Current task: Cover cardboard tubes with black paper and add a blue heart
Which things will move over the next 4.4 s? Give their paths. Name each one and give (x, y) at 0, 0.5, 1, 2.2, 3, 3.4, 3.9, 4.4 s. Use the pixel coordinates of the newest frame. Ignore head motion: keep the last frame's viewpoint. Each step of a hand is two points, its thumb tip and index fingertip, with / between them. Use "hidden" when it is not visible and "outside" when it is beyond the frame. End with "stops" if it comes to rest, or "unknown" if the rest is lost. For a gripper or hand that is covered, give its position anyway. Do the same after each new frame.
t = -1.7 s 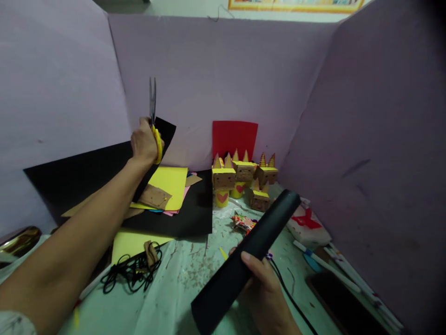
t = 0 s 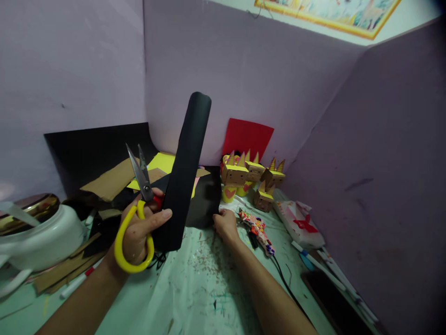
scissors with yellow and red handles: hidden (150, 202) (177, 222) (195, 250) (187, 247) (173, 228) (155, 211) (149, 205)
black paper-covered tube: hidden (186, 175) (217, 205) (264, 246) (278, 249) (287, 267) (245, 240) (234, 248)
right hand: (209, 213)/(211, 212) (203, 211)/(205, 209) (228, 213)/(223, 205) (285, 233)/(269, 227) (272, 254)/(274, 235) (256, 269)/(267, 244) (293, 267)/(303, 240) (330, 315)/(304, 267)

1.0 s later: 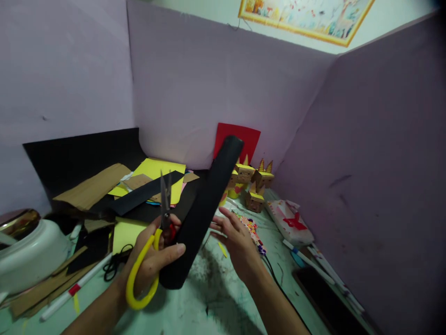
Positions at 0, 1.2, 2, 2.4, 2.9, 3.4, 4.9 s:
scissors with yellow and red handles: (164, 230) (184, 256) (175, 254) (161, 235) (143, 219) (136, 214) (161, 227)
black paper-covered tube: (204, 209) (251, 247) (263, 249) (271, 266) (232, 243) (222, 252) (205, 305)
left hand: (185, 244)/(179, 224) (204, 282)/(197, 255) (188, 265)/(184, 244) (188, 243)/(175, 230) (173, 225)/(157, 213) (167, 222)/(152, 210) (182, 237)/(172, 223)
right hand: (216, 217)/(213, 209) (270, 233)/(256, 228) (258, 254)/(260, 235) (241, 271)/(252, 245) (277, 266)/(286, 238) (309, 310)/(287, 264) (198, 275)/(186, 280)

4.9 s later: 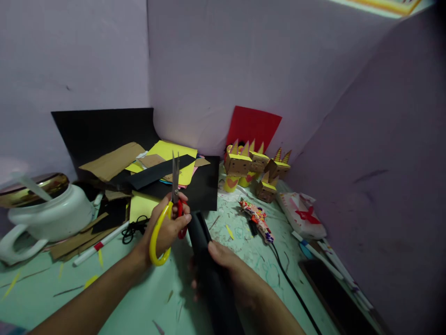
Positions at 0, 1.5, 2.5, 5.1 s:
scissors with yellow and red handles: (174, 202) (174, 186) (174, 186) hidden
black paper-covered tube: (213, 274) (229, 234) (223, 211) hidden
left hand: (193, 213)/(185, 199) (209, 214)/(202, 209) (224, 241)/(222, 229) unknown
right hand: (208, 248)/(196, 251) (234, 241)/(219, 240) (220, 266)/(219, 230) unknown

